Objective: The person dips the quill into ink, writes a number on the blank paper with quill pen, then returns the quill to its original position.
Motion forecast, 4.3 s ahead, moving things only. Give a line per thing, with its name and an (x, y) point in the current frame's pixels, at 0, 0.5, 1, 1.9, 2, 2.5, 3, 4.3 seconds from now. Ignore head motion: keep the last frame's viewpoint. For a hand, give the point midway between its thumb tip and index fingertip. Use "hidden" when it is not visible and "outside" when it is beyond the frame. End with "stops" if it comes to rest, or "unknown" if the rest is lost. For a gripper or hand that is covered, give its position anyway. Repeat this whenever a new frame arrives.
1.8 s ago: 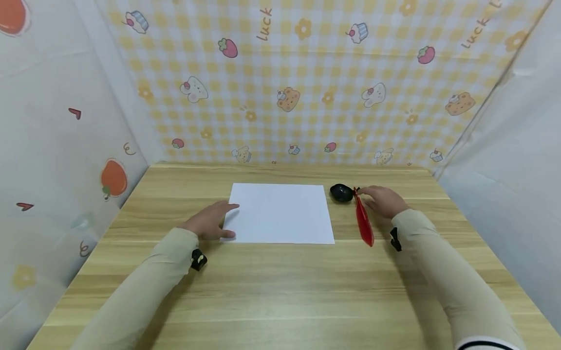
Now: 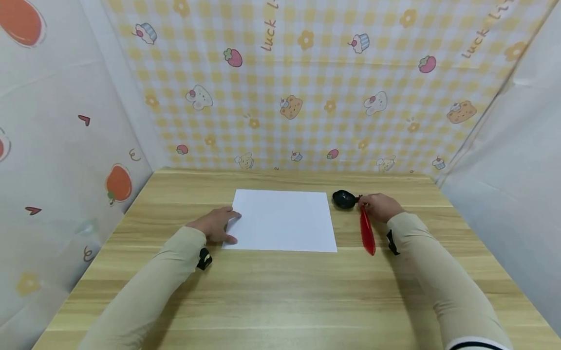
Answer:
red feather quill pen: (366, 225) (365, 223) (368, 216) (369, 197) (368, 197) (355, 191) (343, 186) (315, 176)
right hand: (361, 210) (361, 209) (364, 205) (353, 191) (352, 189) (339, 187) (325, 188) (293, 185)

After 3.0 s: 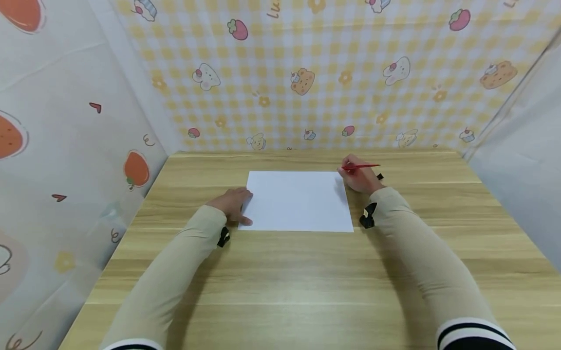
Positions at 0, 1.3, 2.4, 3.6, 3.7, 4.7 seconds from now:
red feather quill pen: (359, 166) (329, 157) (310, 158) (303, 161) stops
right hand: (340, 169) (306, 167) (289, 166) (284, 169) stops

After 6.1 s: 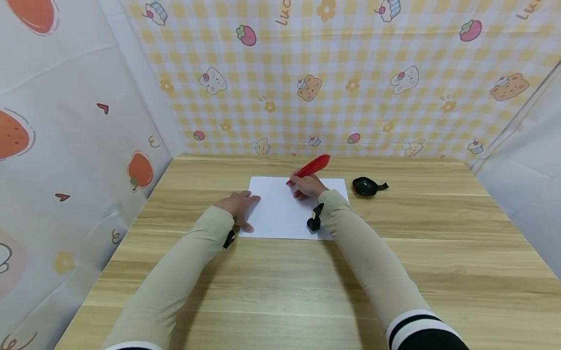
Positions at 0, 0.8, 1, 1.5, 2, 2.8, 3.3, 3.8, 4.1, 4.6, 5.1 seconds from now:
red feather quill pen: (309, 169) (308, 169) (308, 170) (308, 171) (309, 173) (309, 176) (309, 177) (309, 179) (309, 180) (310, 182) (312, 184)
right hand: (288, 178) (287, 180) (288, 180) (288, 182) (288, 185) (287, 189) (288, 191) (287, 194) (287, 196) (288, 198) (289, 201)

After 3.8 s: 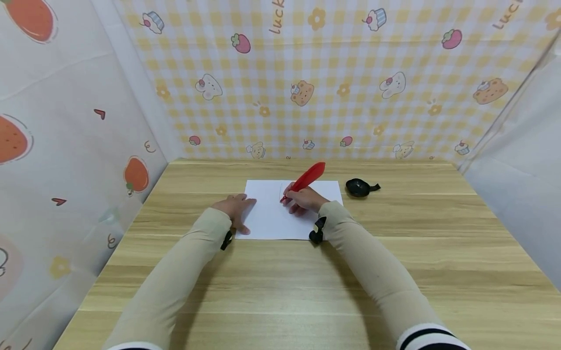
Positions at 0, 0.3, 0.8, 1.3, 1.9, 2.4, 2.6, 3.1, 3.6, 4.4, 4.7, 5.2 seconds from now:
red feather quill pen: (303, 181) (303, 181) (304, 183) (306, 186) (308, 189) (309, 191) (310, 192) (312, 196) (313, 197) (317, 200) stops
right hand: (282, 196) (283, 198) (283, 200) (284, 202) (287, 208) (288, 211) (288, 213) (290, 217) (291, 220) (295, 224) (298, 226) (302, 227)

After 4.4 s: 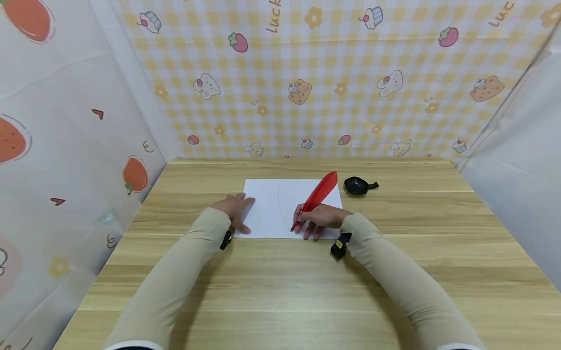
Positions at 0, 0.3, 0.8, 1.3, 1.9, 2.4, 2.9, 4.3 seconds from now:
red feather quill pen: (316, 198) (317, 199) (319, 199) (321, 198) (323, 196) (325, 193) (326, 189) (329, 179)
right hand: (294, 223) (296, 224) (300, 225) (305, 225) (309, 223) (311, 220) (311, 216) (311, 201)

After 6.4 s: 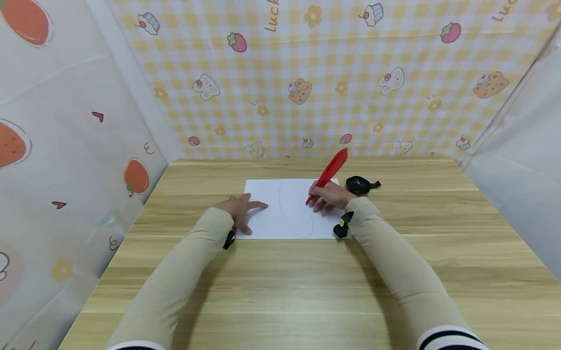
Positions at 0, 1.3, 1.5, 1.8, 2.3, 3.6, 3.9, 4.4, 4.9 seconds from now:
red feather quill pen: (328, 174) (319, 175) (319, 175) (314, 177) (313, 178) (304, 183) (304, 182) (303, 182) (312, 177)
right hand: (308, 194) (298, 193) (298, 193) (293, 195) (291, 196) (284, 204) (285, 204) (283, 204) (291, 197)

